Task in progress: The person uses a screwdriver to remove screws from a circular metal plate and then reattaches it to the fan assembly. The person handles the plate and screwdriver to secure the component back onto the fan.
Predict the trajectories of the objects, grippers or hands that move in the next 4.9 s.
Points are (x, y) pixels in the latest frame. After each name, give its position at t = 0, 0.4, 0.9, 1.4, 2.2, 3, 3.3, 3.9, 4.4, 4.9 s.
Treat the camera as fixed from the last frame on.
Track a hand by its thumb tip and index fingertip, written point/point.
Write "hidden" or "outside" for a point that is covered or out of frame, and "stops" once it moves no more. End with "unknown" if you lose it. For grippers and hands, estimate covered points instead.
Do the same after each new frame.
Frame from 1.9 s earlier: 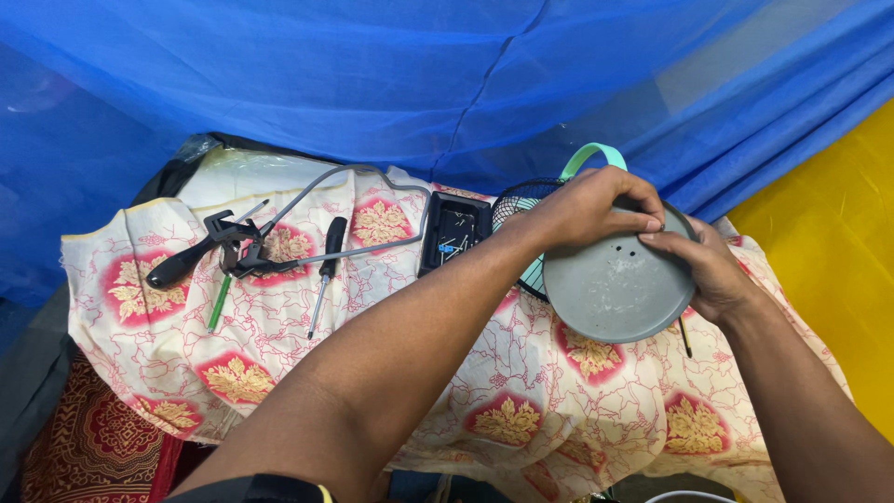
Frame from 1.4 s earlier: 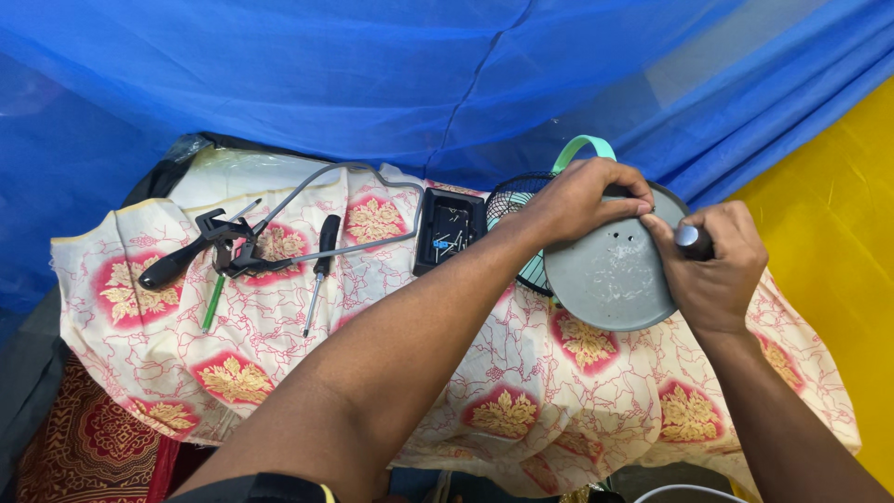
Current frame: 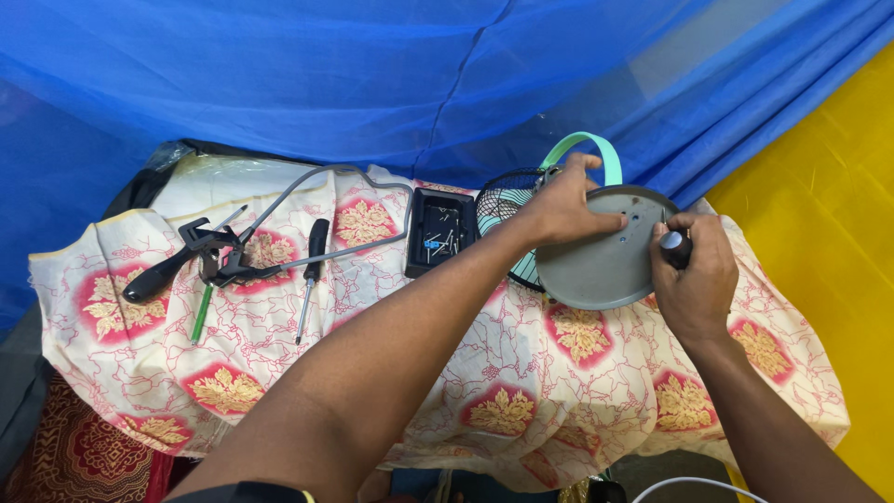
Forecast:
round gray metal plate: (609, 249) (603, 251) (608, 241) (606, 243) (610, 242) (614, 243) (613, 243) (613, 247) (620, 249) (627, 242)
red and black screwdriver: (675, 250) (676, 249) (656, 255) (676, 244) (677, 246) (680, 243) (654, 245) (662, 234) (666, 230) (669, 219)
left hand: (624, 223)/(594, 160) (621, 229)/(607, 191) (621, 215)/(606, 201) (618, 207)/(603, 204) (591, 207)/(599, 212) (612, 225)/(593, 164) (612, 222)/(583, 160) (622, 190)/(585, 160) (636, 195)/(649, 200) (634, 210)/(654, 199)
right hand: (656, 229)/(674, 229) (658, 227)/(675, 224) (633, 246)/(648, 238) (654, 218)/(658, 227) (662, 215)/(664, 230) (663, 217)/(663, 231) (637, 228)/(651, 229) (637, 229)/(651, 221) (650, 232)/(659, 217) (652, 214)/(662, 211)

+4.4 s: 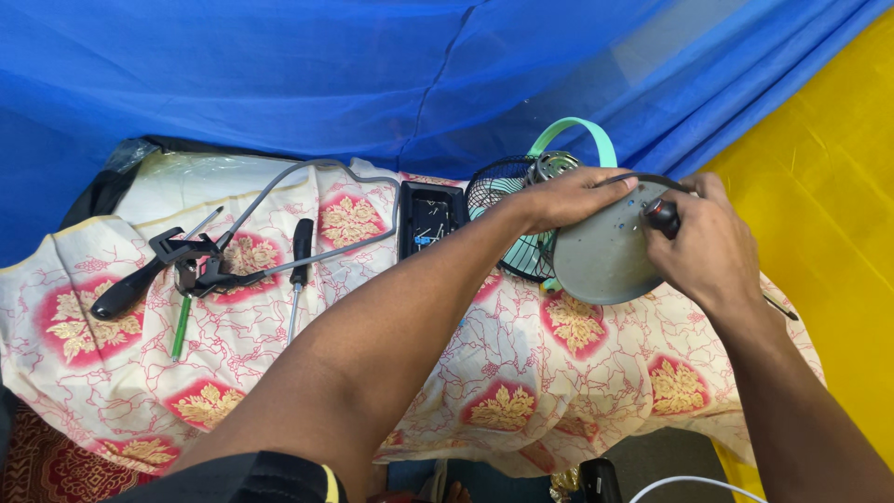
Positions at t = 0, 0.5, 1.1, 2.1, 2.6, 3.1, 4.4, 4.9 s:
left hand: (634, 184)/(645, 187) (632, 200)/(650, 186) (630, 173)/(640, 191) (631, 171)/(642, 188) (631, 168)/(641, 188) (632, 171)/(643, 190) (619, 160)/(617, 165) (602, 192)/(616, 201)
right hand: (649, 221)/(658, 206) (652, 203)/(661, 200) (634, 210)/(655, 199) (644, 195)/(659, 211) (635, 197)/(650, 201) (636, 192)/(659, 217) (646, 181)/(650, 207) (641, 182)/(637, 221)

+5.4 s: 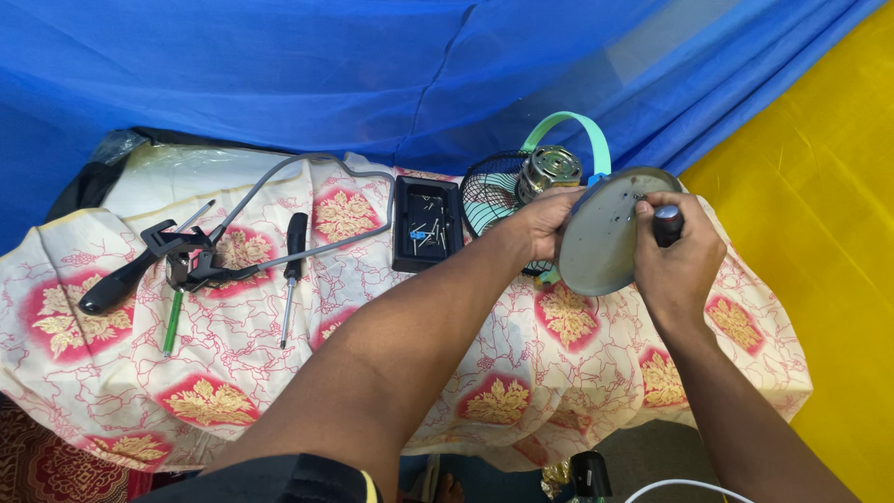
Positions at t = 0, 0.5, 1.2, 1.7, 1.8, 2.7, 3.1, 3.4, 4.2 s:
round gray metal plate: (619, 231) (616, 233) (605, 243) (611, 239) (611, 236) (611, 233) (610, 235) (612, 236) (616, 245)
red and black screwdriver: (668, 226) (665, 210) (690, 267) (709, 282) (715, 279) (727, 272) (731, 259) stops
left hand: (597, 188)/(610, 196) (598, 188)/(611, 198) (587, 192)/(603, 208) (592, 180)/(613, 199) (596, 174)/(616, 196) (611, 171)/(633, 190) (614, 175)/(629, 193) (619, 179)/(637, 195) (619, 188)/(627, 204)
right hand: (640, 202)/(652, 201) (638, 188)/(644, 215) (722, 219)/(716, 250) (756, 300)/(728, 308) (757, 310)/(706, 309) (738, 286)/(725, 256) (743, 276)/(748, 246) (739, 289)/(769, 254) (748, 277)/(762, 264)

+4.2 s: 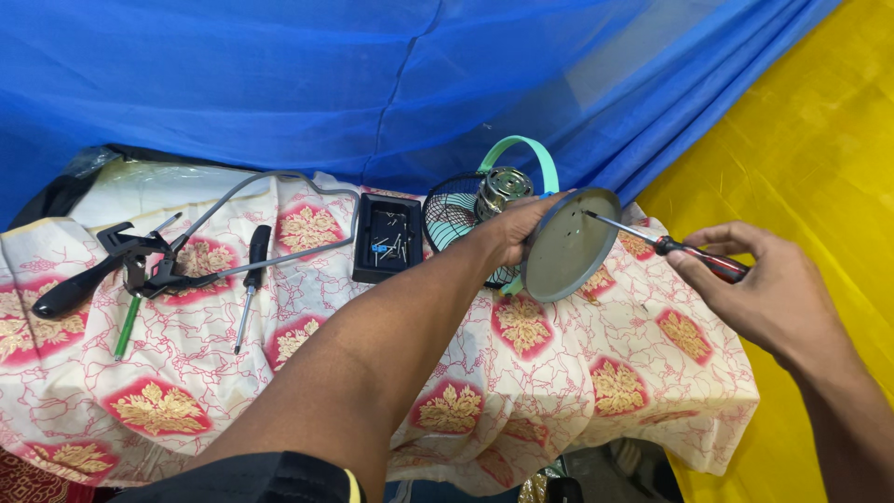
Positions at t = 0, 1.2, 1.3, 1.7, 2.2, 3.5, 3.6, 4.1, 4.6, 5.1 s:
right hand: (680, 264)/(696, 253) (681, 238)/(700, 244) (673, 238)/(692, 236) (675, 247)/(693, 250) (672, 247)/(695, 245) (670, 248)/(690, 248) (679, 243)/(692, 255) (672, 247)/(692, 253) (675, 241)/(683, 246) (667, 244)/(689, 241)

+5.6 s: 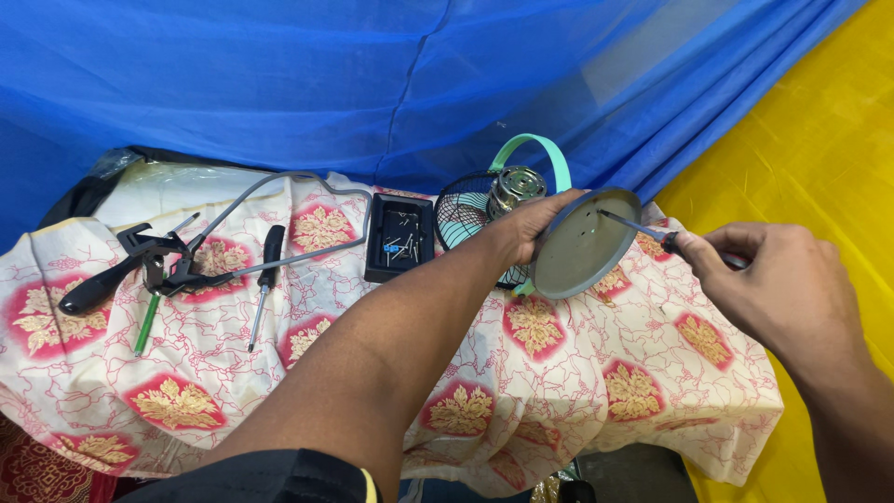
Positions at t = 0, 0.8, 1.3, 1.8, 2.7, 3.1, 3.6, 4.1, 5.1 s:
right hand: (685, 248)/(710, 252) (677, 271)/(709, 247) (675, 266)/(702, 242) (666, 268)/(696, 234) (673, 260)/(706, 228) (680, 234)/(699, 256) (679, 238)/(709, 244) (677, 250)/(700, 239) (674, 238)/(691, 233)

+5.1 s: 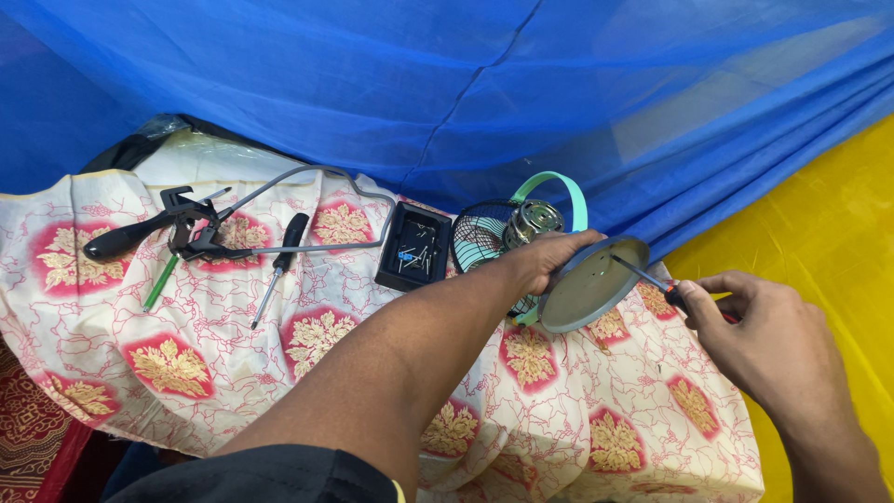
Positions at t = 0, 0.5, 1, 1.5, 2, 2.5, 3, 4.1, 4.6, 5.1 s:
right hand: (683, 294)/(697, 294) (685, 304)/(712, 300) (675, 308)/(711, 288) (670, 315)/(708, 293) (670, 315)/(704, 287) (691, 292)/(708, 294) (680, 310)/(710, 299) (688, 307)/(706, 312) (665, 320)/(704, 308) (682, 315)/(709, 313)

